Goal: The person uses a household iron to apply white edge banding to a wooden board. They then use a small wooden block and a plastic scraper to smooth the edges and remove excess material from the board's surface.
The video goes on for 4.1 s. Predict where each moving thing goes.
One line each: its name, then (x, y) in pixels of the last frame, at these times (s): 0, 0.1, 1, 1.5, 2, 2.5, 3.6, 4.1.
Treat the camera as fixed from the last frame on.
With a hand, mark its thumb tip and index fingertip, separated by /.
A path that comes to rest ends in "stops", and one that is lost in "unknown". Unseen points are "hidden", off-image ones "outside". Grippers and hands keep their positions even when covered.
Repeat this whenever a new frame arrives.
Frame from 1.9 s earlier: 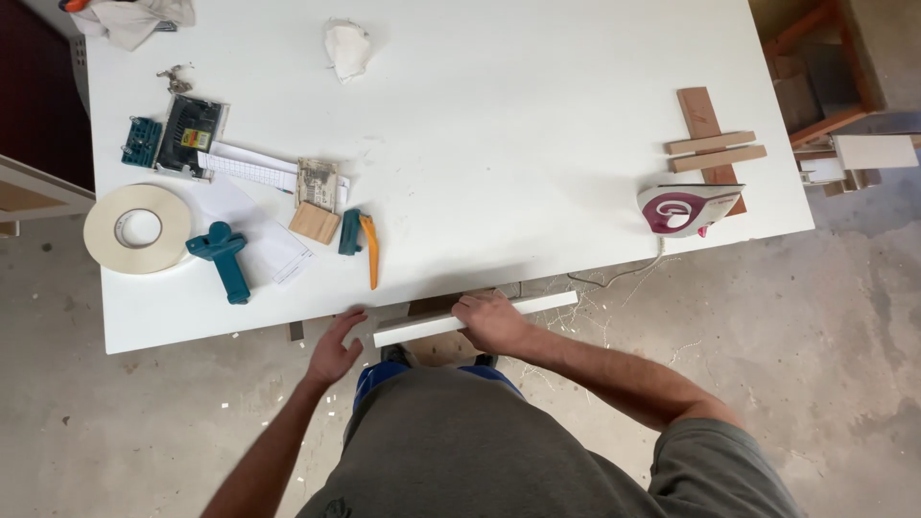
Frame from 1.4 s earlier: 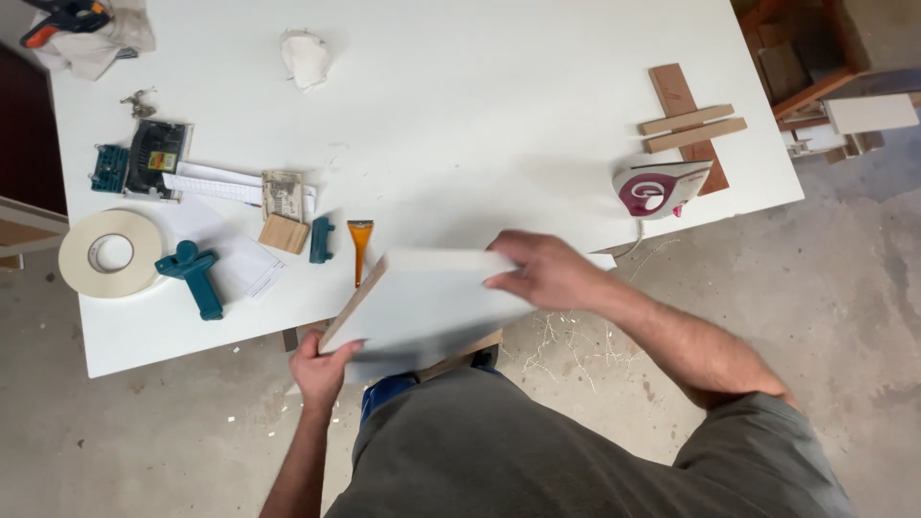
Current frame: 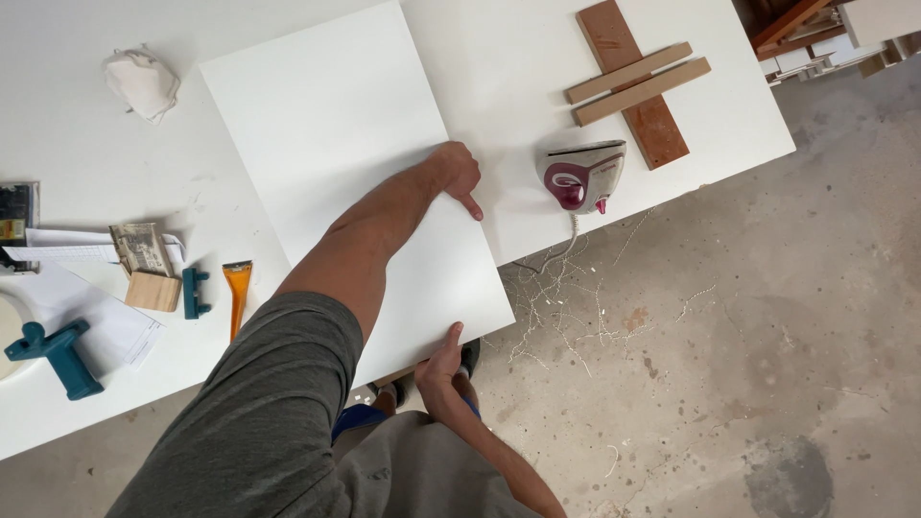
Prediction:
white laminated board: (357, 187) (355, 189) (374, 211) (363, 207) stops
small teal edge trimmer: (194, 292) (194, 292) (194, 292) (262, 319) (354, 422) (343, 399) (499, 332) (565, 363)
left hand: (483, 226)/(453, 189) (483, 224)/(454, 188) (225, 313)/(201, 308) (255, 332)/(242, 328) (392, 313)/(399, 294) (409, 292)/(418, 265) stops
right hand: (460, 321)/(457, 331) (460, 322)/(457, 335) (452, 319)/(452, 338) (318, 369)/(350, 350) (366, 417)/(379, 408) (355, 396)/(366, 387) (508, 323)/(507, 326) (582, 364)/(582, 364)

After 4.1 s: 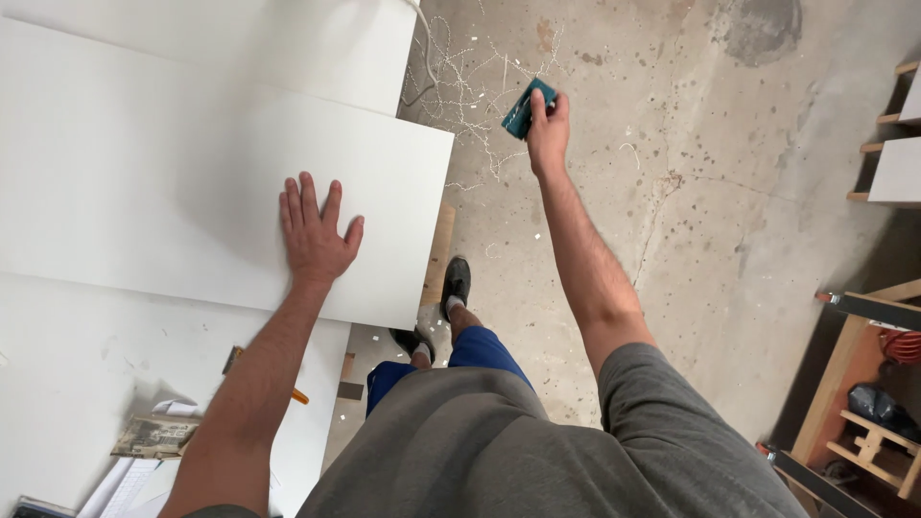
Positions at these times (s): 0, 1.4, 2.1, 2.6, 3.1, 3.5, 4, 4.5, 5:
small teal edge trimmer: (527, 109) (323, 355) (265, 348) stops
small wooden block: (210, 443) (210, 443) (207, 447) (230, 484) (331, 408) (412, 391) (431, 340) (417, 297) (414, 323)
worn piece of sandpaper: (155, 436) (155, 436) (155, 436) (161, 409) (316, 393) (398, 379) (426, 330) (411, 295) (404, 323)
left hand: (359, 215)/(336, 183) (391, 421)/(394, 415) (240, 486)/(237, 481) (163, 431)/(156, 435) (313, 411)/(306, 419) (409, 383)/(393, 381) (439, 344)/(419, 337) (378, 204)/(344, 158) (379, 199)/(344, 156)
right hand: (539, 91)/(539, 94) (332, 366)/(320, 337) (237, 442)/(207, 432) (240, 512)/(230, 456) (319, 405)/(332, 381) (402, 410)/(418, 379) (425, 356)/(429, 334) (409, 315)/(414, 298) (404, 343)/(407, 325)

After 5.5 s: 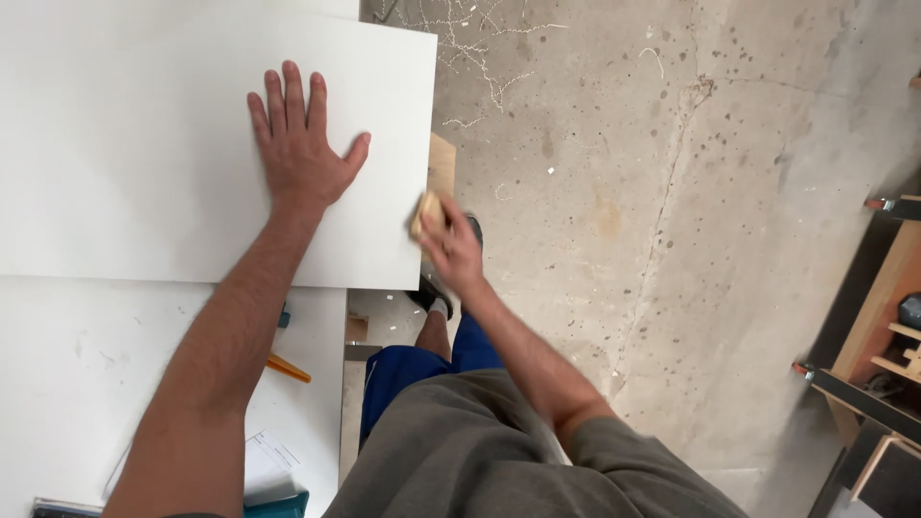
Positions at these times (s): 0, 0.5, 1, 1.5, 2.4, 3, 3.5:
small wooden block: (429, 214) (434, 139) (437, 67) (435, 144) (421, 214) (430, 198) (432, 53)
worn piece of sandpaper: (417, 217) (424, 141) (425, 72) (425, 145) (409, 214) (416, 201) (418, 61)
right hand: (419, 235)/(421, 214) (422, 162)/(425, 141) (427, 89)/(431, 59) (427, 169)/(430, 143) (417, 228)/(424, 188) (427, 212)/(435, 173) (420, 96)/(431, 59)

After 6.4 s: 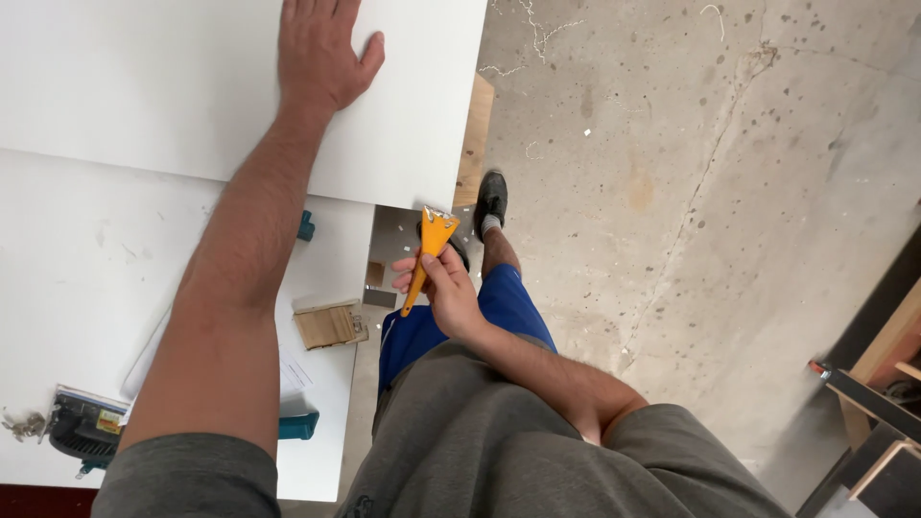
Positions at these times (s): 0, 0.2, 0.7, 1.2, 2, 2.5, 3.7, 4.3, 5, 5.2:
orange plastic scraper: (430, 249) (430, 247) (438, 226) (460, 135) outside (548, 101) (471, 157) (394, 210) (310, 268) (310, 268)
small wooden block: (327, 327) (327, 327) (327, 327) (327, 327) (327, 327) (327, 327) (327, 327) (327, 327) (364, 286) (481, 230)
worn piece of sandpaper: (350, 325) (350, 325) (350, 325) (350, 325) (350, 325) (350, 325) (350, 325) (350, 325) (357, 286) (468, 225)
left hand: (376, 32)/outside (377, 33)/outside (378, 33)/outside (378, 37)/outside (377, 40)/outside (535, 90)/(524, 34) (340, 50)/(284, 8) (333, 50)/(278, 8) (331, 50)/(278, 7) (321, 26)/outside
right hand: (426, 255)/(417, 255) (424, 252)/(417, 253) (437, 226)/(431, 234) (458, 132)/(456, 146) outside (544, 124)/(536, 113) (481, 175)/(447, 162) (340, 275)/(312, 280) (377, 318)/(371, 285) (490, 228)/(489, 201)

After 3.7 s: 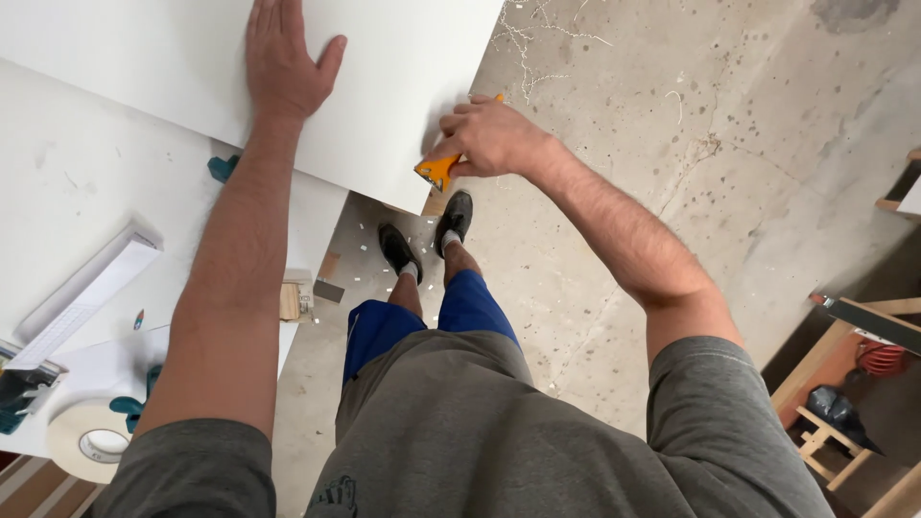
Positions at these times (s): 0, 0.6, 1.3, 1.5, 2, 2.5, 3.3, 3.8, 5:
orange plastic scraper: (445, 163) (372, 192) (271, 234) stops
small wooden block: (289, 301) (289, 301) (317, 262) (441, 232) (433, 191) (426, 204) (439, 161) (445, 152) outside
worn piece of sandpaper: (307, 301) (307, 301) (309, 262) (429, 226) (422, 190) (415, 202) (425, 158) (435, 150) outside
left hand: (340, 34)/outside (334, 33)/outside (332, 32)/outside (327, 7)/outside outside outside outside (347, 1)/outside (347, 6)/outside
right hand: (450, 182)/(421, 163) (292, 251)/(261, 250) (323, 297)/(324, 262) (450, 232)/(454, 208) (421, 212)/(429, 193) (415, 223)/(420, 207) (421, 179)/(423, 162) (434, 175)/(442, 156) outside

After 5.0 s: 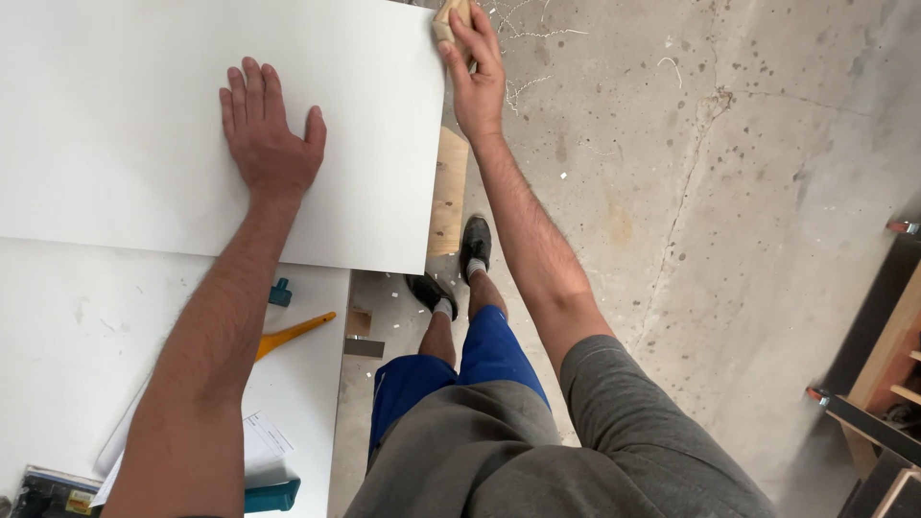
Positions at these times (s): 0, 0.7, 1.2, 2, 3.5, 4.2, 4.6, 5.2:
white laminated board: (213, 122) (213, 122) (213, 122) (213, 122) (213, 122) (213, 122) (213, 122) (146, 140)
small wooden block: (455, 17) (451, 0) (436, 76) (319, 416) (323, 406) stops
worn piece of sandpaper: (442, 24) (432, 9) (416, 89) (307, 424) (324, 424) stops
left hand: (313, 107)/(266, 67) (314, 107)/(267, 65) (313, 109)/(267, 70) (313, 107)/(272, 70) (309, 113)/(274, 79) (372, 319)/(359, 276) (356, 285)/(372, 284) (353, 252)/(361, 280)
right hand: (445, 46)/(453, 17) (434, 25)/outside (429, 103)/(424, 80) (330, 431)/(317, 427) (395, 246)/(417, 224) (437, 365)/(381, 318) (468, 177)/(434, 150) (429, 118)/(392, 121)

